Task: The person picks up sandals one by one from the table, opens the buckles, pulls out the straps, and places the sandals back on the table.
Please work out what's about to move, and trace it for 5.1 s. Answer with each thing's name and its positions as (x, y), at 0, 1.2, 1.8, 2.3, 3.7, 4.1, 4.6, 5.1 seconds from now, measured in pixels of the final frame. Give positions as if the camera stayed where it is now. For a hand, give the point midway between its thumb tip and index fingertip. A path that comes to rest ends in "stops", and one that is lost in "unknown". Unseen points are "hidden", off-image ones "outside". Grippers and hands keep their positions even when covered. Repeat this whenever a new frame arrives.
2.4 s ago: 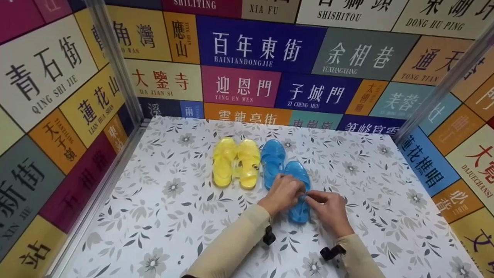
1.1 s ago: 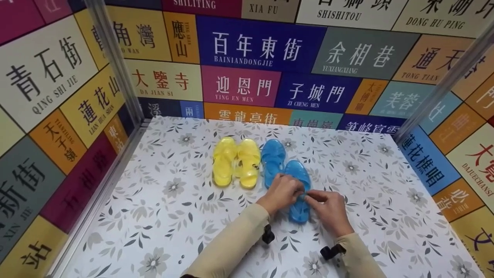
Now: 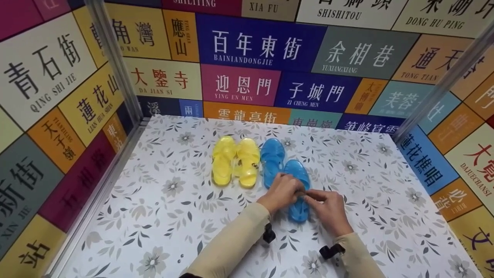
left hand: (308, 189) (311, 188) (308, 188) (301, 185) (300, 188) (291, 196) (301, 206) (304, 200)
right hand: (308, 190) (309, 190) (310, 190) (311, 190) (313, 193) (309, 204) (307, 205) (310, 200)

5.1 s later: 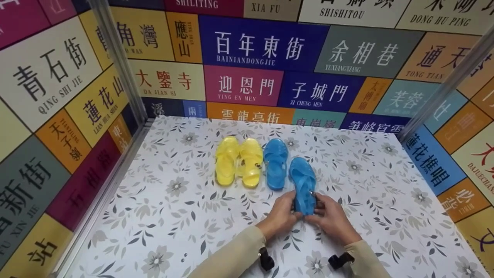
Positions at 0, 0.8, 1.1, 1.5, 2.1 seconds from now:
blue plastic sandal: (303, 185) (302, 171) (301, 167) stops
left hand: (307, 200) (303, 183) (300, 180) stops
right hand: (313, 200) (312, 183) (312, 179) stops

